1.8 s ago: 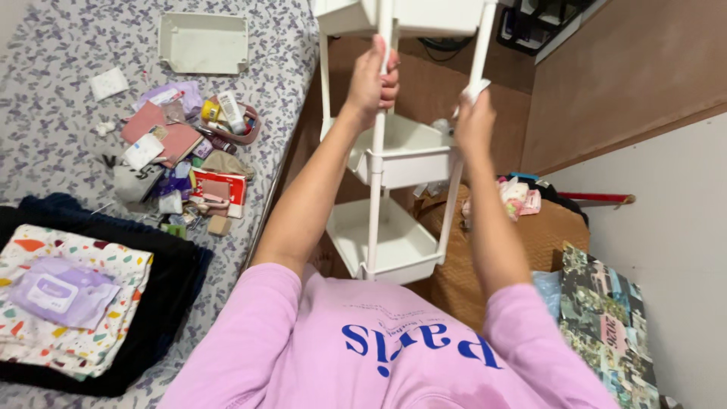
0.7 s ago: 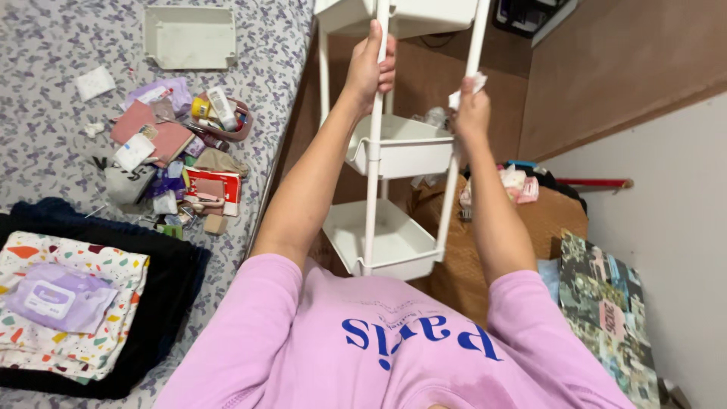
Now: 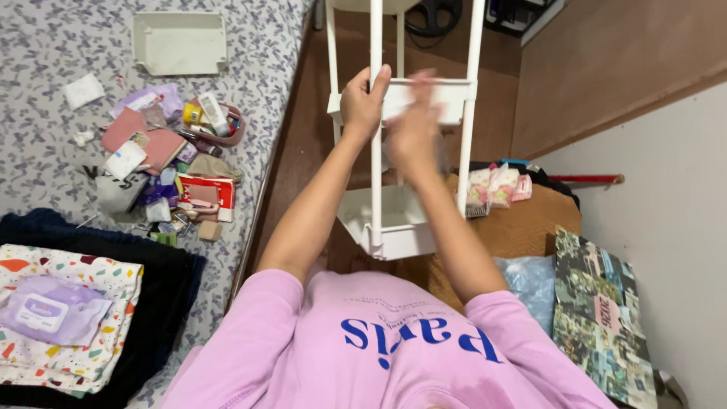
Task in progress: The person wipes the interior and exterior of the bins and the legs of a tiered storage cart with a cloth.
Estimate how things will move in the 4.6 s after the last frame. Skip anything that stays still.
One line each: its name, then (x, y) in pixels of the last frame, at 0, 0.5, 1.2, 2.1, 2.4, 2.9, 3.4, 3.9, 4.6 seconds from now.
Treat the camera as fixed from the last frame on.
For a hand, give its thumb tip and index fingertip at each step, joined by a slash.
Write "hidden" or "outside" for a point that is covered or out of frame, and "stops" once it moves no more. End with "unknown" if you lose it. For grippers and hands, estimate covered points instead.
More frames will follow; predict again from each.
white tiered storage cart: (403, 108) (391, 110) (422, 107) (401, 102) (379, 99) (404, 98) (372, 103) (357, 100) (384, 130)
small crumpled white wipe: (407, 97) (415, 85) (430, 64) (481, 71) (496, 73) (380, 101) (488, 65) (441, 115) (395, 165)
left hand: (386, 68)/(384, 86) (359, 77)/(352, 98) (364, 60)/(362, 70) (334, 58)/(325, 87) (268, 52)/(287, 74) (366, 20)/(371, 24) (316, 33)/(330, 63) (304, 42)/(291, 31) (319, 125)/(318, 122)
right hand: (395, 113)/(426, 74) (445, 88)/(444, 63) (415, 59)/(421, 89) (487, 75)/(496, 64) (483, 64)/(472, 58) (368, 91)/(376, 89) (506, 43)/(504, 27) outside (388, 172)/(382, 171)

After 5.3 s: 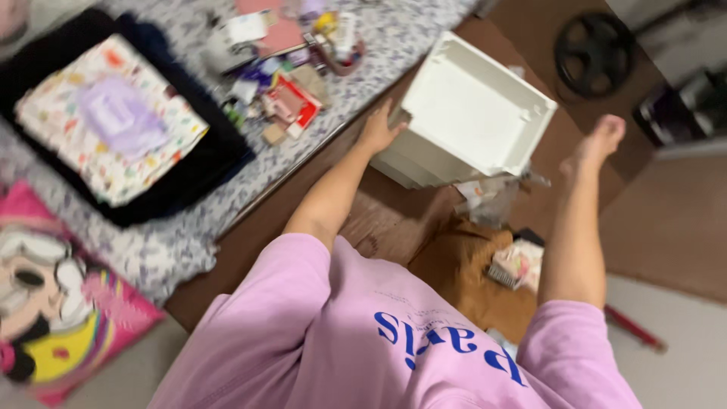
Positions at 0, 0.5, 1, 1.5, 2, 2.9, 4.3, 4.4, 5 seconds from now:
purple wet wipes pack: (119, 117) (119, 117) (119, 117) (151, 87) (97, 74) (114, 48) (170, 75) (169, 71) (154, 68)
left hand: (402, 126)/(385, 100) (198, 136)/(194, 137) (129, 124)/(117, 120) (167, 124)/(162, 115) (73, 67)/(98, 68) (86, 30)/(134, 31) (154, 51)/(172, 49) (152, 51)/(170, 47) (141, 44)/(156, 49)
right hand: (607, 112)/(617, 116) (357, 86)/(357, 65) (179, 114)/(174, 103) (151, 106)/(169, 69) (101, 79)/(99, 45) (141, 40)/(113, 23) (126, 20)/(125, 15) (123, 15)/(119, 7) (145, 57)/(138, 50)

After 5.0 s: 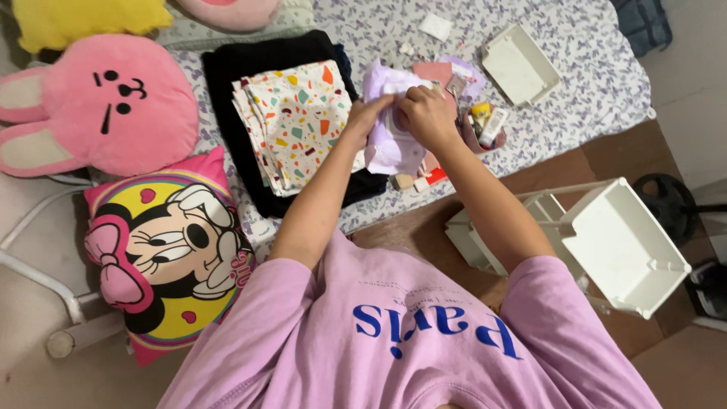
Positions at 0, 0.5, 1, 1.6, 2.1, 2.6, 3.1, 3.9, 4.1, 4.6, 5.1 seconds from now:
purple wet wipes pack: (393, 119) (390, 111) (389, 105) (368, 89) (391, 110) (391, 104) (375, 98) (349, 126) stops
large white wet wipe: hidden (410, 89) (431, 82) (538, 63) (435, 175) (438, 176) (448, 156) (487, 250) (502, 288) (539, 315) (554, 327)
left hand: (391, 97)/(390, 100) (386, 91)/(379, 98) (388, 85)/(378, 87) (369, 71)/(356, 69) (387, 88)/(383, 86) (385, 83)/(379, 83) (358, 66)/(363, 73) (400, 123)/(386, 104) (466, 176)/(469, 161) (510, 223)/(500, 196) unknown
right hand: (402, 113)/(401, 107) (445, 60)/(440, 68) (464, 62)/(456, 66) (623, 39)/outside (418, 125)/(403, 106) (419, 124)/(414, 105) (410, 140)/(378, 113) (502, 249)/(507, 246) (521, 287)/(522, 287) (543, 311)/(550, 310) (561, 321)/(572, 321)

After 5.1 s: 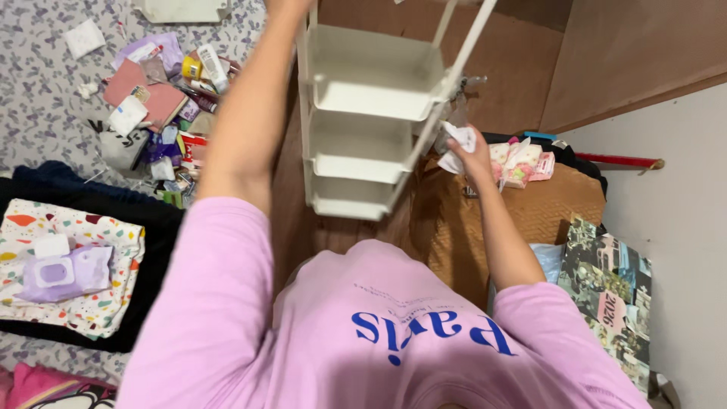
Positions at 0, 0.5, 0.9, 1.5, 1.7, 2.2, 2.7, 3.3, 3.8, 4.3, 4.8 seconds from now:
white tiered storage cart: (386, 92) (394, 102) (409, 108) (415, 102) (413, 102) (424, 90) (461, 117) (470, 114) (421, 91) (424, 87) (416, 112)
large white wet wipe: (457, 148) (453, 105) (493, 63) (431, 90) hidden hidden hidden hidden (381, 108) (385, 107) (415, 102)
right hand: (455, 140)/(464, 127) (493, 68)/(488, 94) (557, 24)/(541, 57) (409, 94)/(423, 94) (392, 98)/(383, 95) (394, 119)/(380, 109) (401, 96)/(383, 79) (391, 113)/(376, 100) (385, 132)/(387, 124) (394, 130)/(393, 128) (455, 132)/(460, 129)

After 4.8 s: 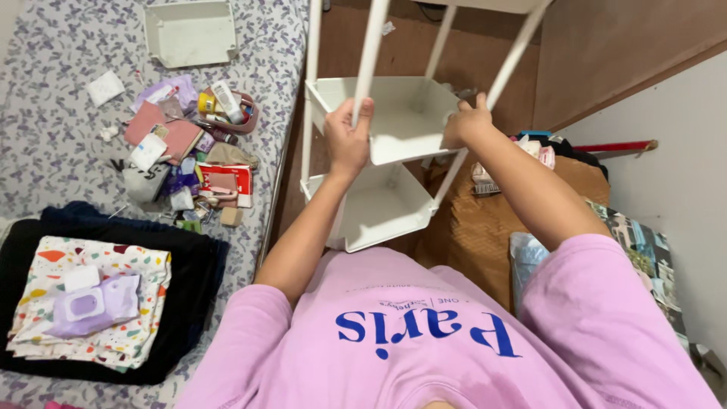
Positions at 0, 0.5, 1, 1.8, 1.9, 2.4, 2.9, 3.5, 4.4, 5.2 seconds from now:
white tiered storage cart: (398, 116) (412, 118) (424, 125) (451, 135) (446, 134) (423, 123) (421, 107) (408, 92) (417, 83) (402, 89)
large white wet wipe: (406, 115) (429, 110) (449, 106) (381, 87) (378, 89) (392, 141) (402, 88) (471, 92) (459, 96) (532, 34)
left hand: (369, 97)/(367, 117) (373, 99)/(375, 124) (393, 108)/(389, 132) (410, 111)/(412, 133) (408, 113)/(409, 129) (383, 87)/(382, 111) (377, 54)/(378, 82) (346, 52)/(352, 82) (418, 49)/(411, 33) (346, 34)/(346, 56)
right hand: (448, 141)/(454, 138) (450, 82)/(454, 75) (431, 129)/(428, 114) (383, 97)/(383, 82) (380, 98)/(377, 87) (409, 130)/(393, 156) (399, 136)/(391, 117) (471, 101)/(471, 102) (513, 34)/(480, 70) (525, 52)/(514, 44)

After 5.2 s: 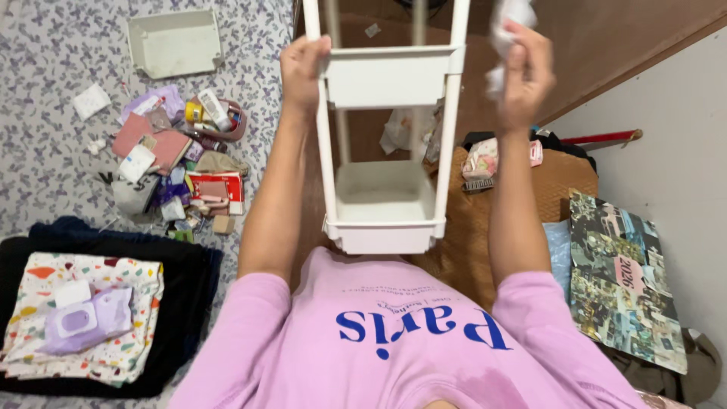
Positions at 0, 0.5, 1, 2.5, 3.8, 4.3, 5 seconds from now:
white tiered storage cart: (386, 91) (418, 97) (427, 86) (393, 78) (395, 92) (411, 90) (407, 61)
large white wet wipe: (509, 34) (386, 102) (533, 27) (444, 118) outside (487, 27) hidden
left hand: (328, 38)/(329, 60) (382, 46)/(375, 42) (381, 29)/(370, 59) (380, 42)/(368, 50) (448, 127)/(423, 113) (366, 73)/(304, 28) (316, 26)/(324, 46)
right hand: (504, 52)/(492, 44) (433, 43)/(429, 79) (484, 99)/(490, 64) (456, 104)/(457, 94) outside outside/(515, 8) (549, 4)/outside

